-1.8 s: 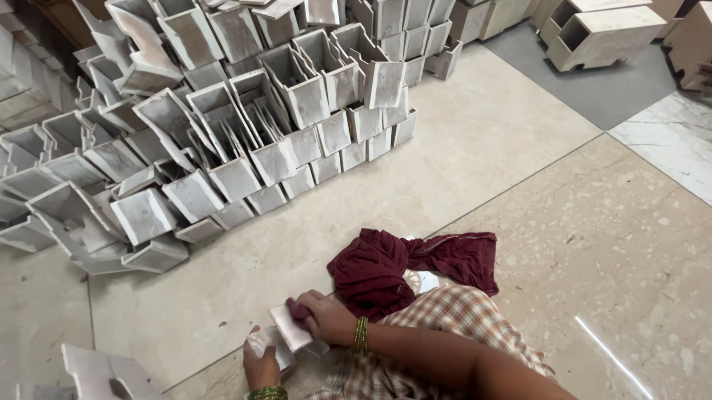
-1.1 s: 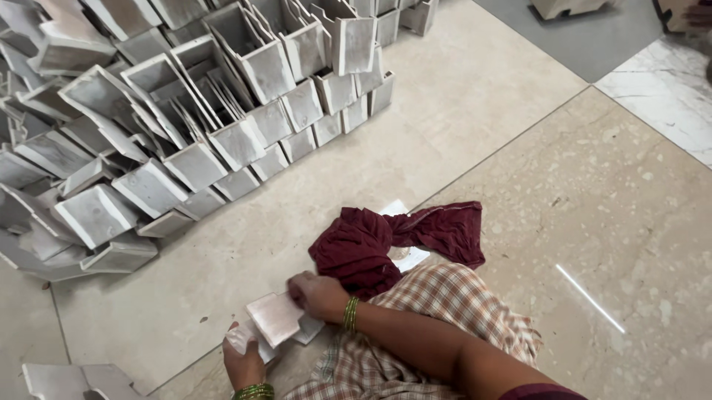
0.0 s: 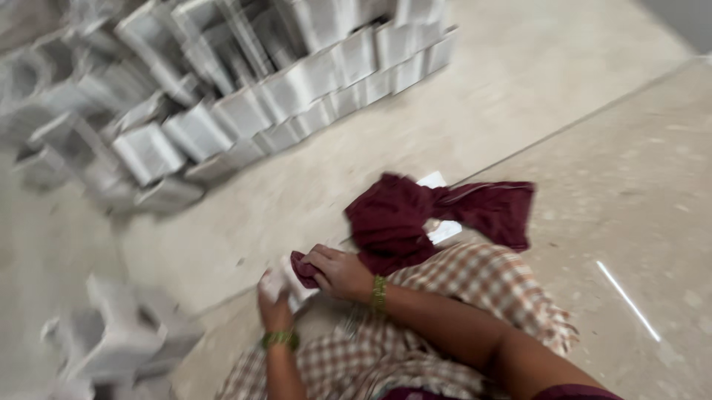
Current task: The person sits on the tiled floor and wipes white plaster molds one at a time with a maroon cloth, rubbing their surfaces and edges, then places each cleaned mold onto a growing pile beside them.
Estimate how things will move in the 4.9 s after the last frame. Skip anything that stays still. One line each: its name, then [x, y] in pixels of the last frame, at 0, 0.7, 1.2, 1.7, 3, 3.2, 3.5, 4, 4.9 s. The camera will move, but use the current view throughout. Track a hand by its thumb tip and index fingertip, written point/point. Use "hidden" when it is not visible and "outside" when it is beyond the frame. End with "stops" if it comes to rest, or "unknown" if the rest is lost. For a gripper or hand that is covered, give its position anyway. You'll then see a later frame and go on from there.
white U-shaped plaster mold: [293, 280] [316, 279] [318, 279] [304, 282] [303, 301] [304, 298] [304, 298] [306, 300] [335, 261]
maroon cloth: [408, 217] [407, 217] [410, 219] [424, 215] [408, 220] [407, 221] [409, 219] [409, 220] [417, 220]
left hand: [287, 284]/[271, 267] [291, 292]/[272, 277] [292, 291]/[273, 275] [254, 282]/[266, 285] [360, 309]/[316, 259] [356, 310]/[317, 259] [357, 307]/[315, 257] [359, 310]/[318, 259] [359, 291]/[296, 245]
right hand: [315, 275]/[308, 265] [337, 262]/[331, 255] [334, 261]/[333, 255] [382, 199]/[383, 196] [333, 267]/[335, 263] [348, 292]/[349, 288] [328, 254]/[333, 249] [338, 261]/[339, 258] [363, 223]/[358, 211]

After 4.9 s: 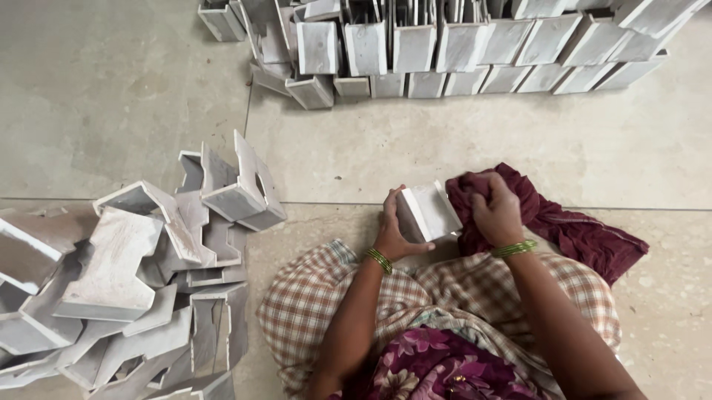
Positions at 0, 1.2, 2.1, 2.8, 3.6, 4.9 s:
white U-shaped plaster mold: [428, 212] [413, 231] [418, 228] [417, 226] [405, 218] [376, 218]
maroon cloth: [527, 214] [511, 209] [510, 209] [516, 208] [515, 208] [508, 211]
left hand: [437, 247]/[400, 183] [431, 255]/[393, 193] [432, 258]/[394, 196] [429, 257]/[392, 195] [417, 257]/[381, 188] [393, 250]/[363, 192]
right hand: [473, 193]/[474, 180] [410, 214]/[402, 205] [418, 195]/[415, 192] [426, 200]/[425, 193] [428, 210]/[427, 209] [407, 223]/[408, 217]

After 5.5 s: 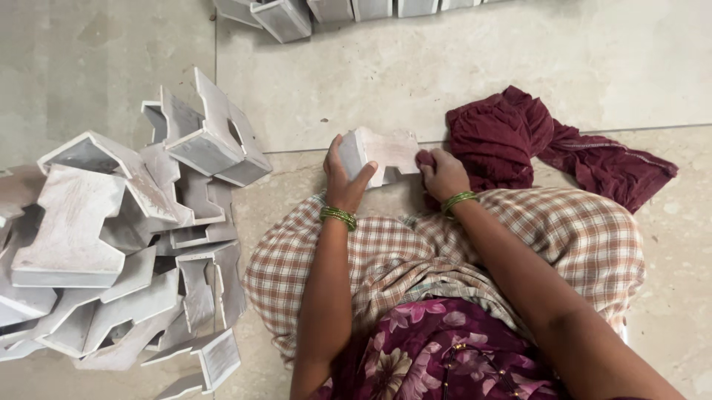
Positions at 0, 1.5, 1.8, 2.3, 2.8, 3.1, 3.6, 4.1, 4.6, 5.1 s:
white U-shaped plaster mold: [379, 154] [381, 154] [383, 155] [378, 151] [383, 154] [383, 156] [408, 170] stops
left hand: [375, 166]/[336, 135] [385, 179]/[344, 137] [388, 182]/[351, 136] [387, 181]/[348, 139] [395, 183]/[355, 141] [395, 187]/[356, 140] [410, 203]/[387, 147] stops
right hand: [420, 163]/[424, 156] [424, 146]/[424, 139] [418, 148]/[416, 143] [399, 166]/[390, 155] [409, 175]/[404, 165] [417, 160]/[417, 151] [428, 141]/[428, 139] [446, 137]/[449, 133] [438, 143]/[439, 138] [440, 141]/[438, 136]

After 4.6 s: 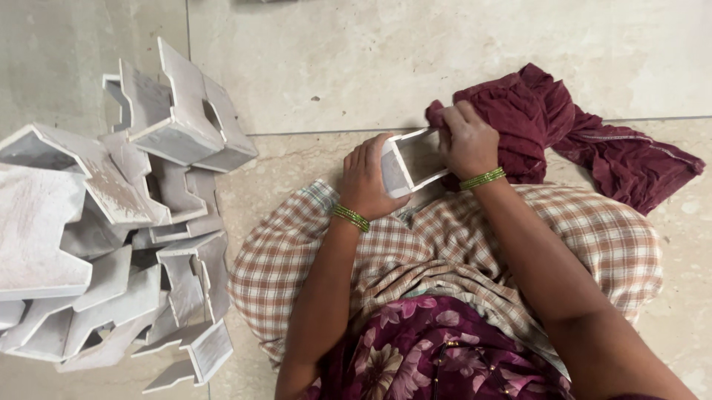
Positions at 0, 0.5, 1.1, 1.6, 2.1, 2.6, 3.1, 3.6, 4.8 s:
white U-shaped plaster mold: [411, 161] [411, 160] [376, 136] [370, 137] [370, 137] [370, 137] [364, 135] [366, 147] [368, 146]
maroon cloth: [534, 121] [529, 122] [542, 125] [568, 129] [542, 136] [539, 130] stops
left hand: [409, 193]/[387, 132] [408, 195]/[388, 133] [370, 173]/[328, 130] [418, 191]/[409, 178] [415, 202]/[396, 210] [426, 214]/[409, 217] [409, 152]/[401, 131] [413, 160]/[406, 155] [417, 161]/[411, 154]
right hand: [442, 127]/[442, 121] [443, 124]/[441, 119] [595, 66]/[593, 69] outside [464, 164]/[459, 153] [470, 158]/[462, 152] [429, 138]/[428, 129] [433, 150]/[428, 143] [436, 148]/[439, 143]

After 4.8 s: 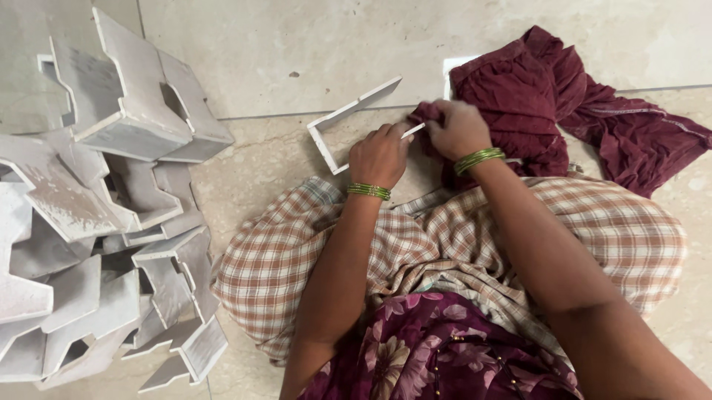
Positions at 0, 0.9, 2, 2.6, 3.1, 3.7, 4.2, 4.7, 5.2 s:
white U-shaped plaster mold: [355, 126] [357, 125] [356, 125] [356, 125] [383, 161] stops
left hand: [409, 138]/[402, 131] [409, 139]/[404, 131] [410, 140]/[405, 129] [411, 139]/[406, 129] [433, 176]/[434, 166] [422, 178]/[429, 167] stops
right hand: [429, 122]/[433, 117] [434, 119]/[437, 115] [429, 131]/[430, 125] [432, 130]/[432, 125] [434, 118]/[432, 115] [440, 112]/[443, 109] [441, 112]/[447, 107] [441, 116]/[446, 112] [437, 115]/[443, 113]

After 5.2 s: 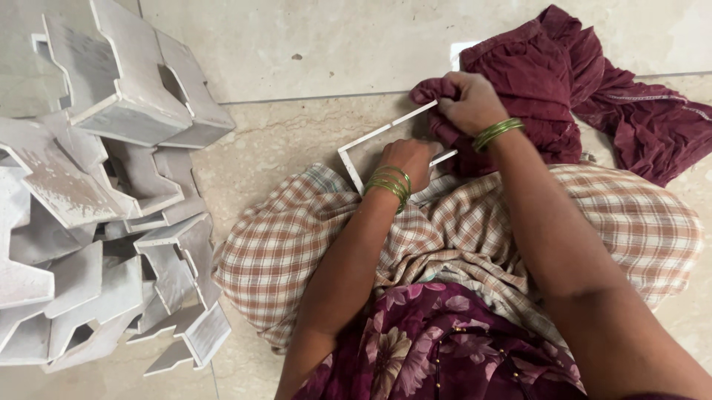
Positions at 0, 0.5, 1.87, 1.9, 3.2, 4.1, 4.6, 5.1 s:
white U-shaped plaster mold: [389, 147] [389, 146] [390, 146] [390, 145] [388, 140] [386, 104] [377, 106] [379, 106]
left hand: [425, 166]/[436, 153] [425, 167]/[434, 155] [424, 166]/[433, 157] [423, 166]/[432, 157] [427, 159]/[436, 149] [399, 139]/[395, 128] [396, 140]/[388, 131] [397, 146]/[389, 137]
right hand: [443, 100]/[450, 98] [441, 107]/[448, 101] [440, 111]/[458, 103] [437, 111]/[457, 103] [440, 108]/[452, 94] [435, 119]/[431, 104] [429, 129]/[424, 119] [428, 133]/[422, 126]

